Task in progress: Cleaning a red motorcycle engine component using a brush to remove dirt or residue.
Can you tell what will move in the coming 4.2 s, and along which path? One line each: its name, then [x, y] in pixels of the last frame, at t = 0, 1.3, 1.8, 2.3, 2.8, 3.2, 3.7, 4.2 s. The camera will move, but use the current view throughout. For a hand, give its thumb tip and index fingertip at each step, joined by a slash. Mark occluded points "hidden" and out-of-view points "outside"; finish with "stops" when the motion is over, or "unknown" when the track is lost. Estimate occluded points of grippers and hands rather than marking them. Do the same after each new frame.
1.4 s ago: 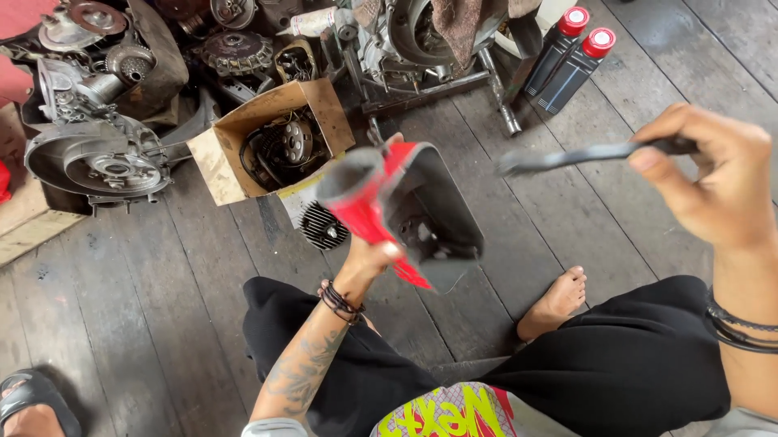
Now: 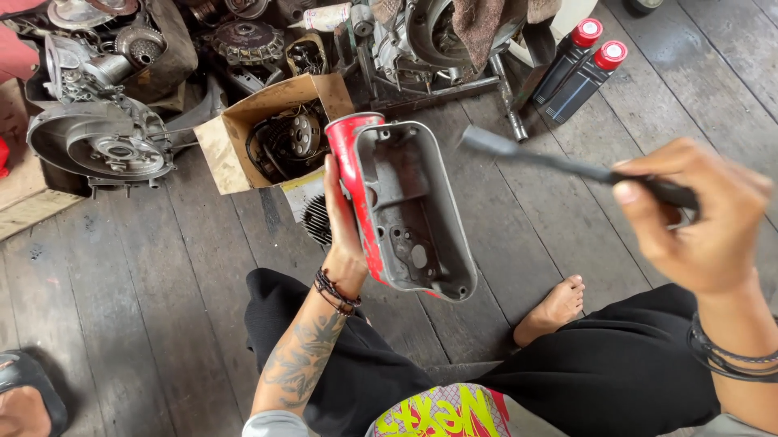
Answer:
red and grey metal engine housing: [404, 206] [387, 195] [377, 206] [369, 204] [369, 206] [368, 205] [388, 207] [378, 198]
black long-handled brush: [581, 170] [451, 221] [461, 238] [458, 243] [446, 259] [447, 261] [480, 231] [488, 227]
left hand: [330, 160]/[373, 169] [317, 192]/[345, 166] [302, 214]/[359, 122] [292, 213]/[359, 115] [313, 232]/[360, 121] [314, 231]/[367, 120] [383, 254]/[397, 142] [383, 248]/[374, 132]
right hand: [613, 178]/[622, 167] [503, 243]/[465, 222] [501, 253]/[474, 237] [490, 253]/[474, 249] [484, 270]/[470, 273] [483, 269]/[472, 274] [508, 238]/[489, 220] [513, 234]/[502, 226]

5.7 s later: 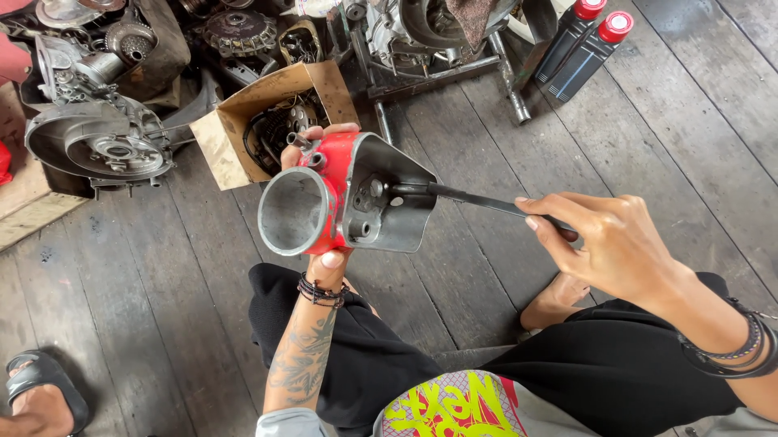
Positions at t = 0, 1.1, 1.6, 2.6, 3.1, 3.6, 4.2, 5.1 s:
red and grey metal engine housing: [350, 194] [349, 183] [382, 187] [416, 209] stops
black long-handled brush: [501, 205] [508, 202] [516, 216] [531, 180] [557, 152] [570, 146] [527, 179] [514, 174]
left hand: [343, 257]/[305, 146] [327, 239]/[327, 182] [341, 199]/[357, 175] [374, 180]/[398, 178] [369, 184]/[395, 180] [374, 185]/[399, 182] [360, 180]/[392, 178] [353, 188]/[385, 170]
right hand: [539, 222]/[527, 214] [544, 222]/[531, 210] [535, 221]/[525, 209] [558, 194]/[550, 184] [593, 154]/[597, 152] [606, 152]/[613, 149] [553, 188]/[561, 181] [546, 194]/[557, 187]

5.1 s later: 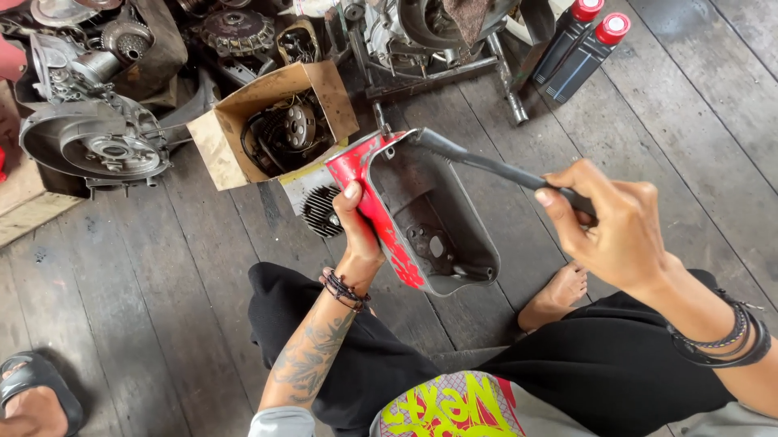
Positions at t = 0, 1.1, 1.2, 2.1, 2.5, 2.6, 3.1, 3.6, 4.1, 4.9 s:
red and grey metal engine housing: [417, 212] [429, 223] [432, 223] [408, 227] [401, 210] [407, 208] [441, 248] [428, 243] [412, 204] [404, 199]
black long-handled brush: [511, 174] [594, 146] [539, 183] [554, 202] [545, 263] [559, 223] [536, 210] [558, 178] [580, 149] [498, 204]
left hand: [350, 188]/[382, 171] [381, 174]/[407, 182] [385, 173]/[410, 183] [421, 277]/[413, 166] [401, 255]/[399, 183] [381, 244]/[393, 180] [409, 249]/[460, 182] [389, 241]/[447, 173] [373, 183]/[398, 174] [384, 174]/[363, 144]
right hand: [543, 193]/[553, 186] [614, 161]/[630, 154] [572, 180]/[571, 182] [587, 219]/[595, 206] [588, 267]/[592, 257] [601, 239]/[601, 216] [563, 204]/[559, 195] [585, 178]/[583, 169] [599, 165]/[604, 153] [522, 212]/[534, 206]

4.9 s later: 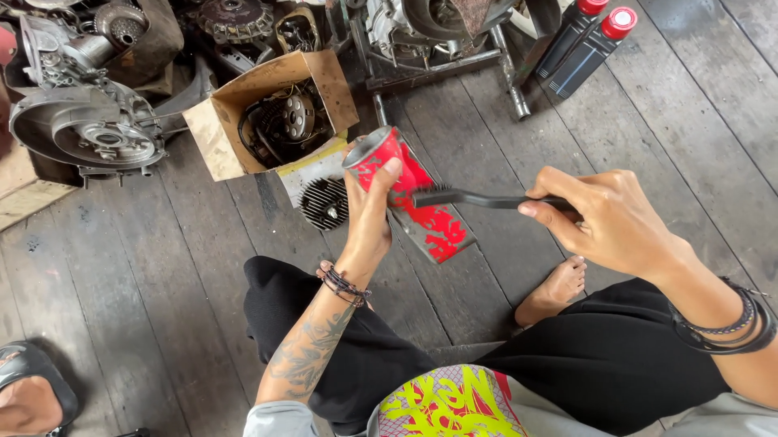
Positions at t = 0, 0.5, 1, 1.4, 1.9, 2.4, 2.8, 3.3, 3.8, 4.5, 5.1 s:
red and grey metal engine housing: [408, 194] [406, 187] [408, 186] [416, 190] [436, 171] [404, 170] [414, 182] [412, 185] [406, 181] [420, 196] [427, 197]
black long-handled brush: [504, 202] [537, 188] [504, 203] [504, 172] [507, 138] [515, 210] [469, 248] [468, 263] [486, 220] [504, 217] [516, 212]
left hand: [389, 168]/[368, 137] [380, 158]/[370, 138] [382, 161]/[369, 137] [388, 152]/[374, 139] [380, 142]/[426, 138] [366, 154]/[368, 128] [373, 174]/[388, 131] [372, 175]/[394, 137] [370, 169]/[381, 134] [378, 180]/[401, 141] [387, 180]/[404, 137]
right hand: [528, 210]/[541, 204] [554, 198]/[562, 195] [528, 208]/[540, 204] [505, 207]/[509, 187] [474, 188]/[480, 198] [524, 209]/[515, 246] [476, 257]/[475, 286] [472, 265]/[462, 283] [489, 223]/[502, 259] [506, 224]/[533, 244] [511, 221]/[521, 219]

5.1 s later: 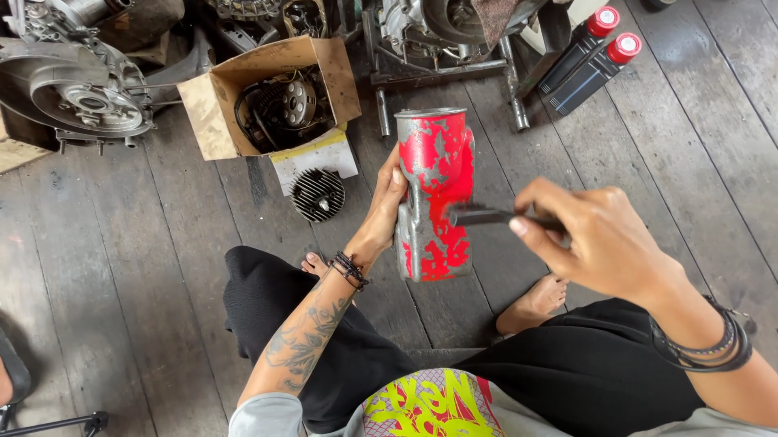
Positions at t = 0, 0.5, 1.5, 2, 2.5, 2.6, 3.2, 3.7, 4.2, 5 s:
red and grey metal engine housing: [435, 195] [440, 198] [439, 198] [439, 200] [439, 196] [431, 191] [426, 184] [421, 183] [425, 185] [436, 190]
black long-handled brush: [529, 218] [548, 241] [532, 247] [542, 200] [541, 219] [538, 227] [537, 225] [533, 240] [538, 217] [534, 234]
left hand: [399, 173]/[417, 133] [407, 176]/[416, 140] [407, 174]/[416, 137] [406, 173]/[425, 150] [404, 167]/[420, 153] [397, 164]/[425, 158] [389, 160]/[417, 156] [385, 160]/[426, 151] [388, 161]/[419, 154] [404, 164]/[415, 132]
right hand: [522, 227]/[533, 226] [518, 241]/[531, 246] [500, 243]/[512, 244] [514, 203]/[525, 205] [508, 216]/[521, 221] [506, 220]/[518, 227] [505, 224]/[516, 229] [501, 235]/[514, 240] [509, 221]/[519, 225] [500, 239]/[517, 241]

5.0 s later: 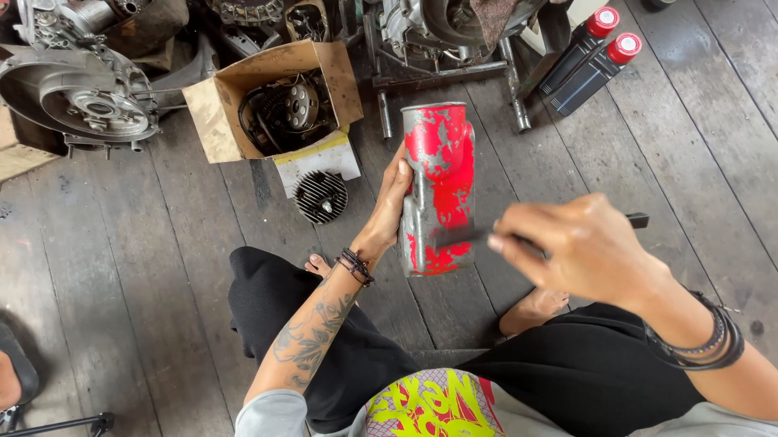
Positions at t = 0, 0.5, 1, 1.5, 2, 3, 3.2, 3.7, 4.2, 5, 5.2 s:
red and grey metal engine housing: [438, 189] [440, 192] [443, 195] [439, 194] [406, 165] [421, 169] [415, 169] [413, 167] [421, 180] [437, 201] [437, 201]
black long-handled brush: [535, 232] [525, 248] [532, 241] [531, 236] [513, 236] [509, 241] [512, 228] [536, 225] [538, 223] [553, 196] [543, 237]
left hand: [406, 163]/[417, 133] [408, 165]/[419, 135] [412, 167]/[424, 136] [407, 167]/[426, 141] [363, 139]/[412, 146] [380, 133]/[423, 152] [375, 132]/[422, 150] [375, 137]/[429, 142] [388, 145]/[438, 155] [409, 159]/[454, 174] [407, 161]/[454, 173]
right hand: [501, 237]/[518, 238] [488, 244]/[506, 248] [496, 246]/[509, 244] [498, 229]/[511, 231] [482, 239]/[493, 240] [472, 244]/[477, 243] [483, 231]/[489, 229] [504, 229]/[515, 228] [513, 225]/[523, 222] [528, 203]/[533, 203] [520, 240]/[527, 238]

